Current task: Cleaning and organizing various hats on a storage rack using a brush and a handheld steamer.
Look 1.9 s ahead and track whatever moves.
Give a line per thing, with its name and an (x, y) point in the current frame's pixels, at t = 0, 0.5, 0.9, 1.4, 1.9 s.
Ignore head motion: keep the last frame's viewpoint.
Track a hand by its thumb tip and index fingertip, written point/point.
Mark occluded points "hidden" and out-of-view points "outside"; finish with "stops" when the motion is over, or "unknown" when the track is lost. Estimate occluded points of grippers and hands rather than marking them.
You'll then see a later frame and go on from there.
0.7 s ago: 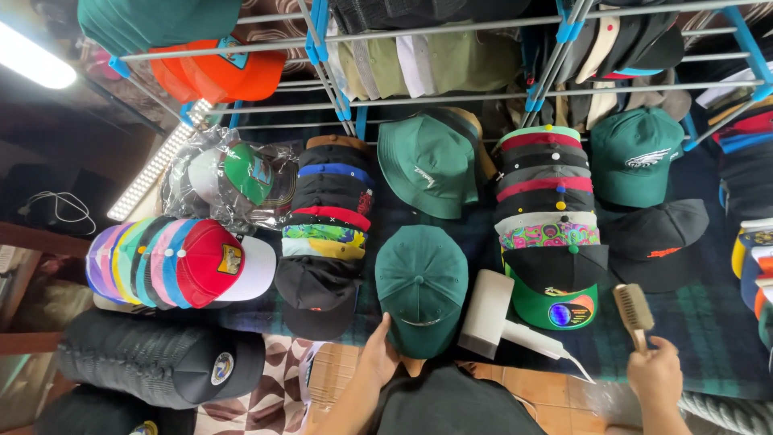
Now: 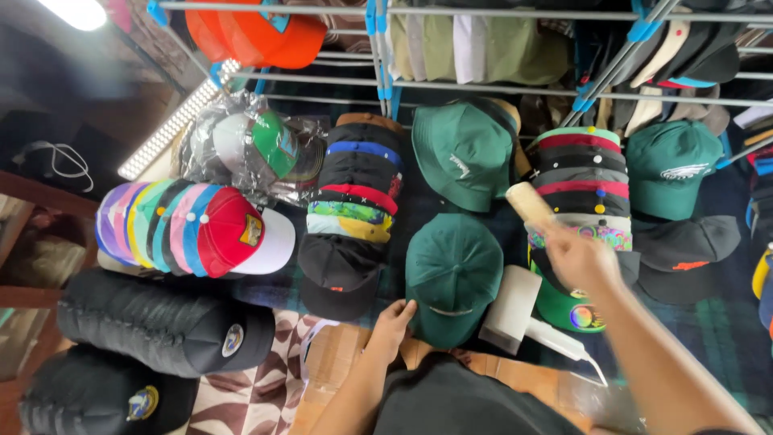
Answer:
wooden hand brush: (533, 209) (449, 205) (394, 283) (404, 237) (418, 284)
left hand: (415, 300)/(414, 311) (418, 303)/(420, 308) (416, 320)/(417, 309) (409, 312)/(410, 308) (406, 309)/(410, 307)
right hand: (543, 249)/(543, 253) (475, 224)/(467, 216) (395, 282)/(411, 268) (429, 227)/(425, 226) (469, 284)/(445, 275)

